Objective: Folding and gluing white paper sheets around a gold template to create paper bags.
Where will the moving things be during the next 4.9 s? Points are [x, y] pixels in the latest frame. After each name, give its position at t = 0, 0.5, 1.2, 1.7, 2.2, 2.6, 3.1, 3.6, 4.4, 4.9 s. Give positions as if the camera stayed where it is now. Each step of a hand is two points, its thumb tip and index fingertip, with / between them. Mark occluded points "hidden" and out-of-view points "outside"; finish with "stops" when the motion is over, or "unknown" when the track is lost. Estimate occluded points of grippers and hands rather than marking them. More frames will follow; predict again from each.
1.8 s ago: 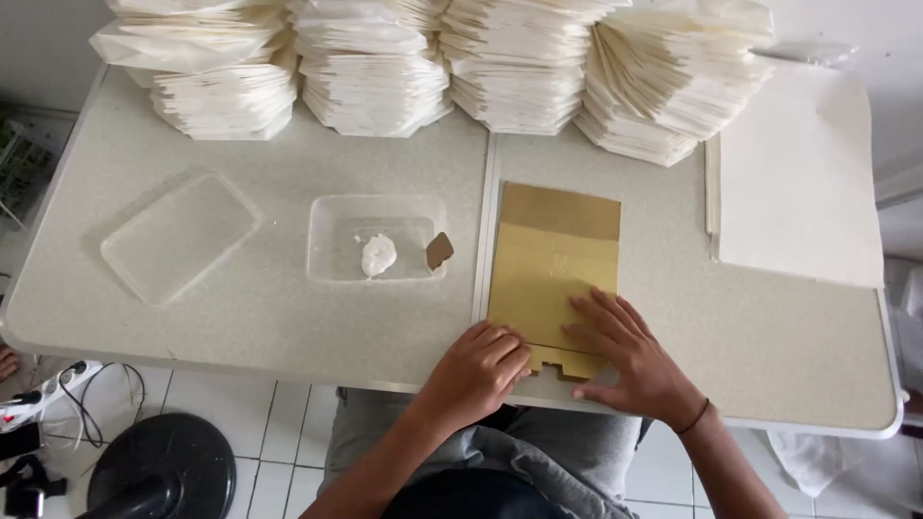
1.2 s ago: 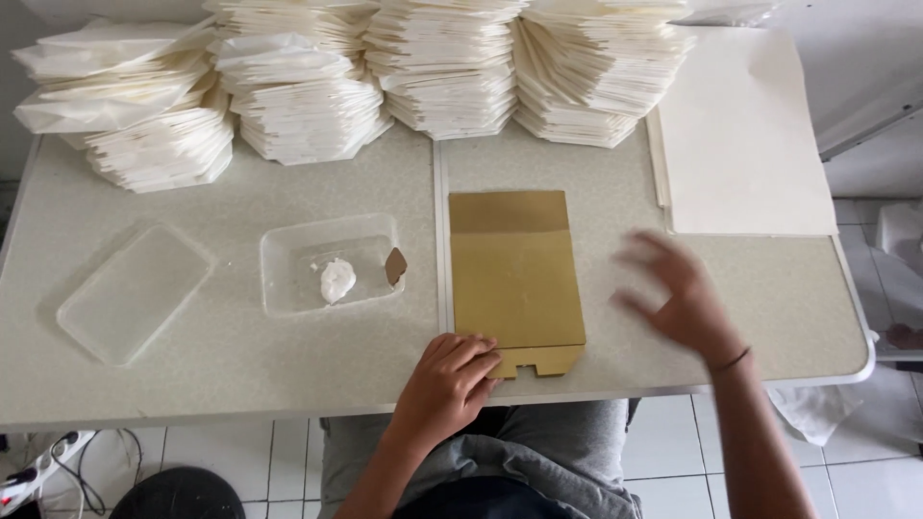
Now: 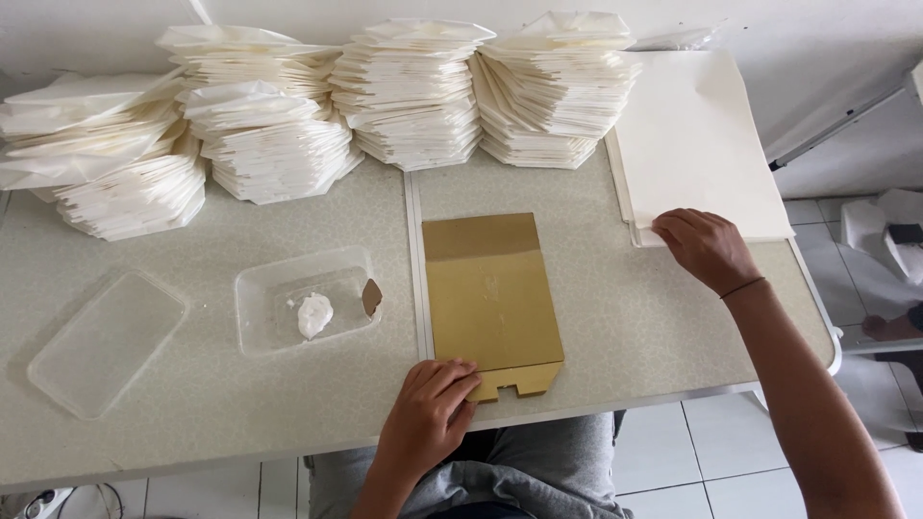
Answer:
gold cardboard template: [492, 304] [493, 304] [487, 307] [488, 301] [482, 303] [479, 304] [503, 298] [516, 302] [408, 380] [408, 380]
white paper sheet: [694, 144] [691, 147] [690, 148] [695, 147] [694, 146] [694, 144] [696, 146] [705, 131] [555, 313] [529, 339]
left hand: [472, 399]/[480, 377] [470, 399]/[479, 378] [471, 399]/[478, 379] [470, 399]/[479, 378] [470, 398]/[479, 378] [470, 397]/[478, 377] [473, 397]/[480, 377] [475, 399]/[480, 377] [456, 404]/[438, 344] [447, 392]/[435, 350]
right hand: [655, 228]/[659, 227] [726, 197]/[765, 205] [729, 198]/[760, 196] [663, 206]/[691, 190] [630, 225]/[658, 202] [648, 214]/[656, 203] [677, 209]/[668, 202] [736, 192]/[725, 190] [562, 406]/[549, 399] [603, 432]/[588, 431]

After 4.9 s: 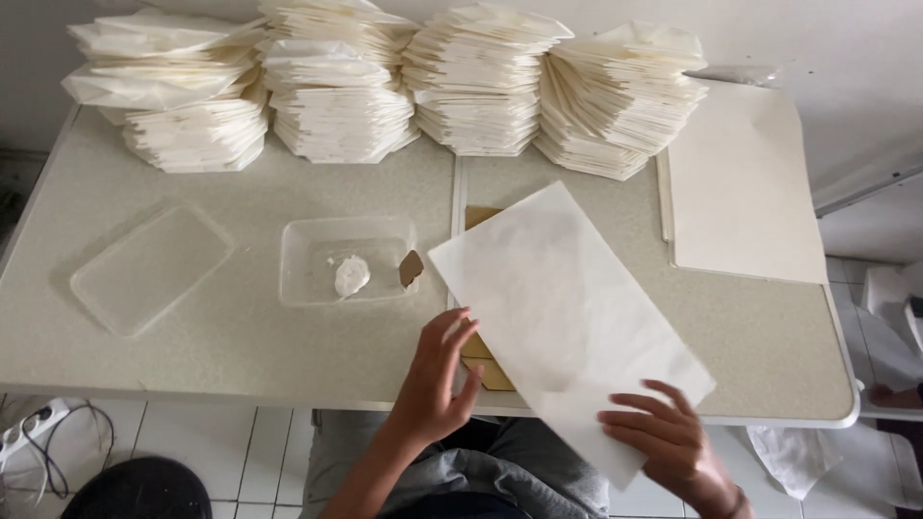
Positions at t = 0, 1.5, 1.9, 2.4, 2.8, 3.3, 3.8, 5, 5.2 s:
gold cardboard template: [480, 339] [533, 285] [525, 289] [557, 245] [560, 260] [513, 253] [511, 285] [539, 258] [542, 264]
white paper sheet: [568, 329] hidden [739, 350] [728, 348] [687, 337] [656, 331] [543, 332] [551, 304] [549, 309]
left hand: [481, 365]/[477, 322] [504, 378]/[507, 360] [490, 379]/[508, 377] [513, 323]/[523, 318] [526, 338]/[525, 339] [516, 356]/[514, 352] [513, 359]/[508, 367] [483, 352]/[466, 298] [482, 354]/[460, 301]

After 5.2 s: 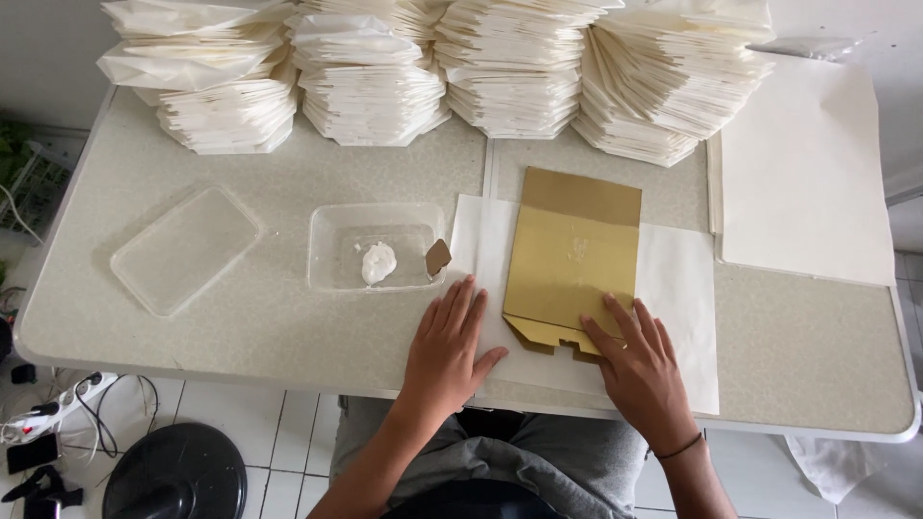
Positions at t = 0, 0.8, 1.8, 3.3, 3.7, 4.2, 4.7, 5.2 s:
gold cardboard template: [574, 259] [556, 260] [522, 241] [527, 253] stops
white paper sheet: [580, 307] [538, 294] [538, 294] [523, 286] [525, 285] [534, 289] stops
left hand: [506, 347]/[484, 292] [372, 311]/[340, 205] [452, 313]/[436, 261] [462, 320]/[454, 274] [457, 316]/[446, 272] [442, 283]/[402, 252] [423, 273]/[400, 248] [425, 295]/[406, 250]
right hand: [606, 352]/[585, 319] [597, 347]/[575, 316] [563, 330]/[541, 297] [571, 340]/[544, 313] [566, 341]/[543, 312] [563, 349]/[553, 306] [637, 317]/[693, 288] [633, 321]/[667, 286]

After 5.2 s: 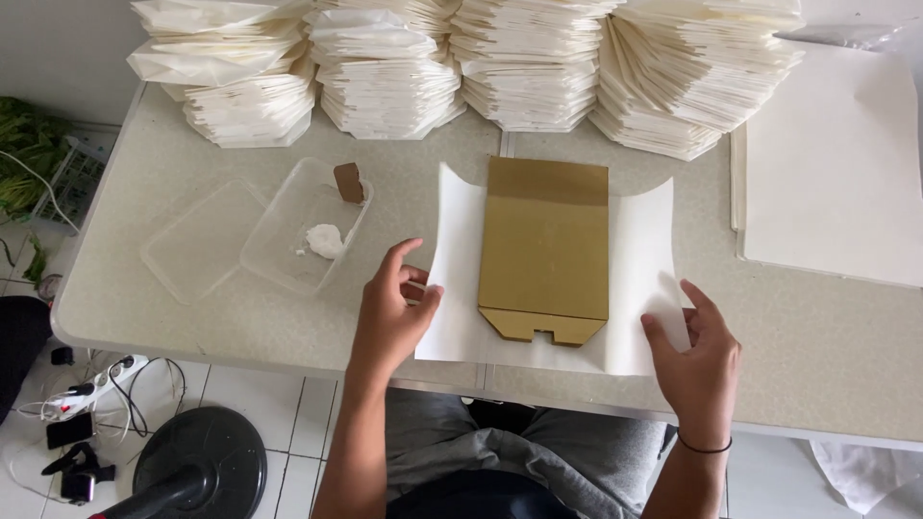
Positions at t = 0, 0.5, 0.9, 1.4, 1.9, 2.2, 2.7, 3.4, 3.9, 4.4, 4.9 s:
gold cardboard template: [545, 248] [542, 244] [542, 240] [543, 231] [544, 230] [546, 230] [548, 228] [547, 229] [546, 228] [554, 232] [560, 233]
white paper sheet: [548, 281] [544, 277] [544, 274] [543, 272] [543, 272] [543, 272] [543, 272] [543, 273] [551, 274] [569, 273] [570, 276]
left hand: [438, 288]/[421, 243] [428, 289]/[412, 239] [426, 293]/[420, 259] [429, 293]/[421, 260] [428, 294]/[421, 261] [427, 294]/[420, 262] [426, 294]/[420, 263] [429, 292]/[420, 258] [444, 289]/[433, 245] [565, 322]/[573, 280] [501, 253]/[494, 212]
right hand: [649, 319]/[685, 284] [557, 343]/[563, 304] [576, 328]/[560, 302] [584, 315]/[564, 293] [583, 313]/[565, 290] [586, 314]/[565, 289] [590, 312]/[569, 287] [592, 313]/[569, 288] [567, 321]/[559, 287] [572, 323]/[567, 301] [565, 323]/[561, 286]

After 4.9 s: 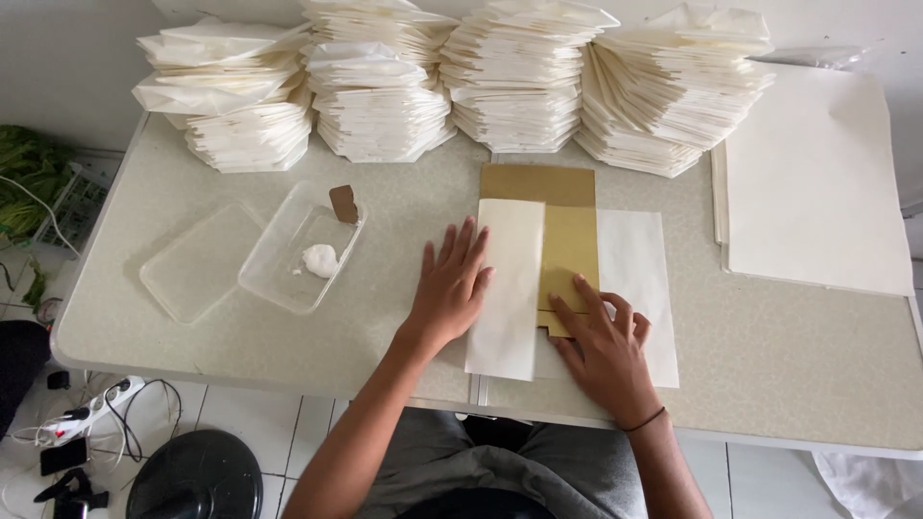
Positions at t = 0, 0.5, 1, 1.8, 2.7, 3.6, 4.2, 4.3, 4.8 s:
gold cardboard template: [548, 251] [550, 251] [532, 202] stops
white paper sheet: [560, 293] [559, 294] [560, 296] [535, 291] stops
left hand: [491, 271]/[484, 232] [509, 284]/[511, 242] [511, 286]/[509, 239] [510, 287]/[510, 241] [512, 287]/[515, 243] [513, 290]/[517, 244] stops
right hand: [555, 338]/[551, 302] [555, 341]/[548, 304] [645, 321]/[691, 298] [546, 323]/[540, 335] [548, 286]/[551, 268] [539, 291]/[540, 250] stops

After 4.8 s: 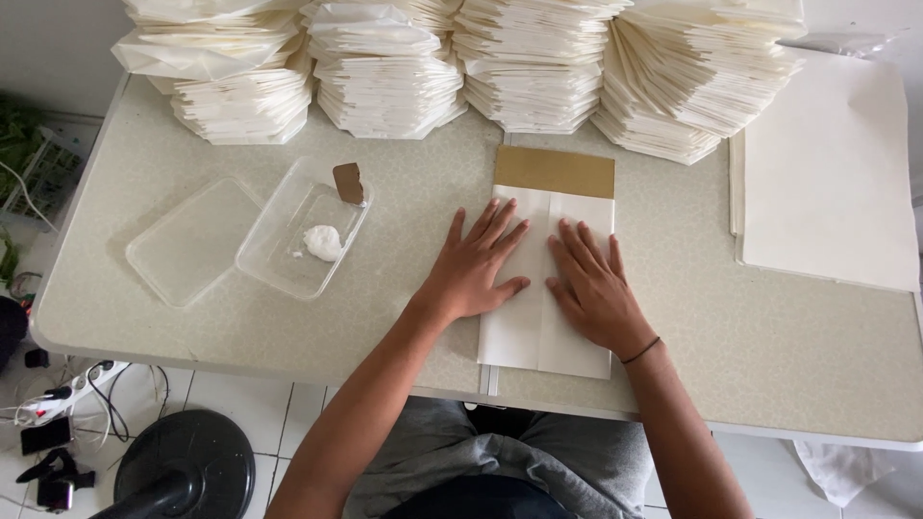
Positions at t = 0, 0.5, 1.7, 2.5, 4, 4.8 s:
white paper sheet: [549, 280] [549, 281] [548, 279] [529, 284] [543, 281] [561, 285]
small brown cardboard glue spreader: [348, 182] [348, 182] [348, 182] [299, 200] [311, 214] [567, 171]
left hand: [527, 282]/[527, 226] [524, 281]/[525, 227] [509, 274]/[502, 239] [491, 279]/[487, 235] [503, 282]/[502, 241] [523, 286]/[516, 216]
right hand: [548, 283]/[547, 241] [551, 315]/[562, 304] [354, 184]/[349, 146] [315, 192]/[309, 185] [316, 201]/[307, 189] [575, 187]/[588, 171]

